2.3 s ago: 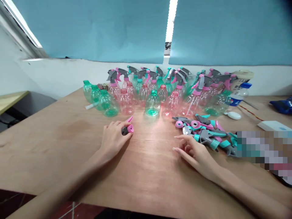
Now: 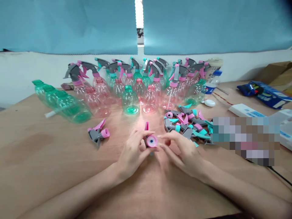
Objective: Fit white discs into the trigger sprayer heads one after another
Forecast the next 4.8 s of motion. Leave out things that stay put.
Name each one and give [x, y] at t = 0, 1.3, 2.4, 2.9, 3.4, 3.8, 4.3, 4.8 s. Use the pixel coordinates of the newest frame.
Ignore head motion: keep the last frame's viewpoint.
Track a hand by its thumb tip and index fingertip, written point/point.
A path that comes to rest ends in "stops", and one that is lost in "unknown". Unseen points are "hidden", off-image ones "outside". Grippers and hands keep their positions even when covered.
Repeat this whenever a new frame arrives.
small white disc: [151, 141] [154, 143] [152, 140] [154, 142] [155, 142] [157, 144] [159, 146] [163, 140]
left hand: [156, 147]/[154, 136] [157, 147]/[157, 137] [155, 145]/[156, 136] [156, 146]/[157, 136] [155, 146]/[158, 137] [156, 148]/[159, 140] [154, 147]/[158, 148] [155, 148]/[160, 147]
right hand: [164, 145]/[159, 138] [154, 155]/[153, 140] [155, 155]/[154, 139] [155, 153]/[153, 139] [155, 153]/[156, 141] [155, 151]/[156, 141] [154, 149]/[152, 144] [155, 148]/[158, 152]

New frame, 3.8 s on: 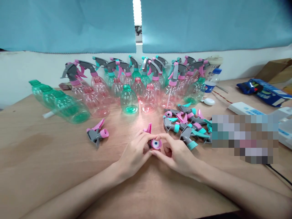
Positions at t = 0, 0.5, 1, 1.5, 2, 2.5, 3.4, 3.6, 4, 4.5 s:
small white disc: [156, 144] [157, 146] [162, 139] [167, 132] [163, 138] [158, 147] [158, 146] [158, 146] [160, 147] [160, 147]
left hand: [155, 148]/[158, 140] [153, 147]/[157, 148] [154, 148]/[159, 147] [155, 145]/[157, 136] [154, 145]/[156, 135] [158, 151]/[161, 142] [157, 150]/[162, 138] [158, 150]/[161, 138] [160, 154]/[162, 144] [160, 153]/[165, 143]
right hand: [154, 151]/[155, 141] [152, 149]/[151, 144] [154, 148]/[157, 152] [165, 135]/[168, 131] [162, 137]/[170, 154] [156, 143]/[168, 161] [165, 149]/[162, 146] [165, 149]/[161, 145] [165, 149]/[163, 148] [165, 147]/[162, 148]

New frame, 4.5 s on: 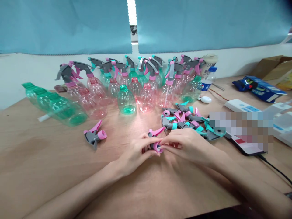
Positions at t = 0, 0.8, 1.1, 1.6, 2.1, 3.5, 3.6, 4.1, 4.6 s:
pink and grey sprayer head: [154, 145] [151, 142] [151, 140] [151, 142] [150, 140] [94, 156] [95, 150] stops
teal and grey sprayer head: [168, 123] [168, 123] [168, 123] [168, 123] [168, 123] [168, 123] [168, 123] [172, 122] [156, 130]
small white disc: [158, 147] [154, 141] [152, 140] [154, 142] [153, 141] hidden hidden hidden hidden
left hand: [158, 152]/[163, 142] [154, 151]/[158, 140] [154, 147]/[155, 136] [154, 149]/[156, 139] [155, 147]/[154, 135] [103, 161]/[96, 147] [110, 157]/[105, 142] [170, 129]/[173, 127] [158, 134]/[159, 129]
right hand: [163, 146]/[161, 148] [157, 147]/[155, 147] [160, 142]/[156, 141] [158, 146]/[157, 144] [159, 140]/[160, 141] [178, 127]/[179, 126] [184, 124]/[184, 125] [176, 115]/[175, 116] [172, 125]/[170, 123]

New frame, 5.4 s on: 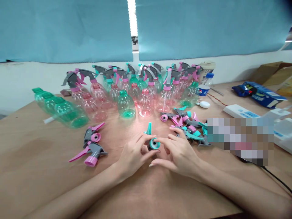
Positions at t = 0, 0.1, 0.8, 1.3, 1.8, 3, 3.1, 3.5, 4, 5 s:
teal and grey sprayer head: [152, 143] [152, 142] [151, 140] [152, 142] [152, 143] [153, 144] [153, 144] [154, 146] [154, 143] [146, 134]
left hand: [156, 151]/[155, 139] [155, 149]/[155, 138] [153, 147]/[155, 138] [155, 148]/[156, 138] [154, 147]/[156, 140] [155, 149]/[157, 140] [155, 151]/[158, 141] [156, 152]/[159, 144] [154, 149]/[157, 140] [150, 139]/[147, 133]
right hand: [151, 164]/[155, 143] [151, 163]/[155, 142] [153, 158]/[157, 151] [153, 157]/[154, 143] [153, 156]/[154, 146] [155, 150]/[156, 145] [157, 147]/[156, 145] [159, 142]/[159, 148] [160, 141]/[163, 150] [156, 150]/[159, 147]

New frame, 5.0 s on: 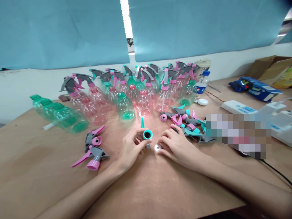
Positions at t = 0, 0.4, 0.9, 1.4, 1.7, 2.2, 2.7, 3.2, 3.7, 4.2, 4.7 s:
teal and grey sprayer head: [146, 135] [147, 136] [153, 143] [155, 145] [156, 147] [156, 149] [156, 148] stops
small white disc: [158, 148] [158, 151] [160, 142] [160, 146] [159, 147] [158, 149] [159, 149] stops
left hand: [151, 140]/[148, 134] [152, 142]/[149, 135] [154, 148]/[157, 141] [159, 152]/[159, 143] [160, 155]/[161, 146] [160, 157]/[161, 146] [159, 156]/[161, 145] [159, 155]/[161, 144] stops
right hand: [158, 150]/[161, 147] [159, 152]/[161, 152] [160, 144]/[164, 142] [160, 151]/[165, 151] [159, 151]/[165, 150] [165, 151]/[163, 149] [166, 151]/[164, 149] [164, 149]/[163, 147] stops

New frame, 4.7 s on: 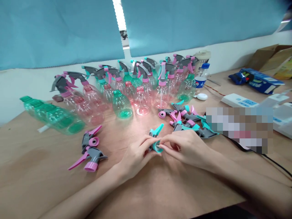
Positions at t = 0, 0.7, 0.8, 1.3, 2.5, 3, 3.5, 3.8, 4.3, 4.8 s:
teal and grey sprayer head: [156, 145] [152, 144] [153, 144] [153, 144] [104, 138] stops
small white disc: [158, 145] [155, 144] [156, 144] [155, 144] [105, 143] stops
left hand: [158, 152]/[161, 141] [158, 148]/[155, 142] [158, 148]/[155, 142] [156, 150]/[154, 137] [135, 145]/[140, 142] [172, 119]/[176, 115] [177, 116]/[175, 115] [185, 111]/[186, 108] [183, 116]/[185, 113] [179, 130]/[174, 125]
right hand: [162, 146]/[160, 145] [161, 147]/[159, 143] [161, 147]/[158, 143] [164, 148]/[159, 146] [163, 148]/[157, 140] [187, 148]/[186, 119] [181, 145]/[180, 121] [183, 150]/[184, 121] [196, 139]/[188, 133] [185, 150]/[185, 129]

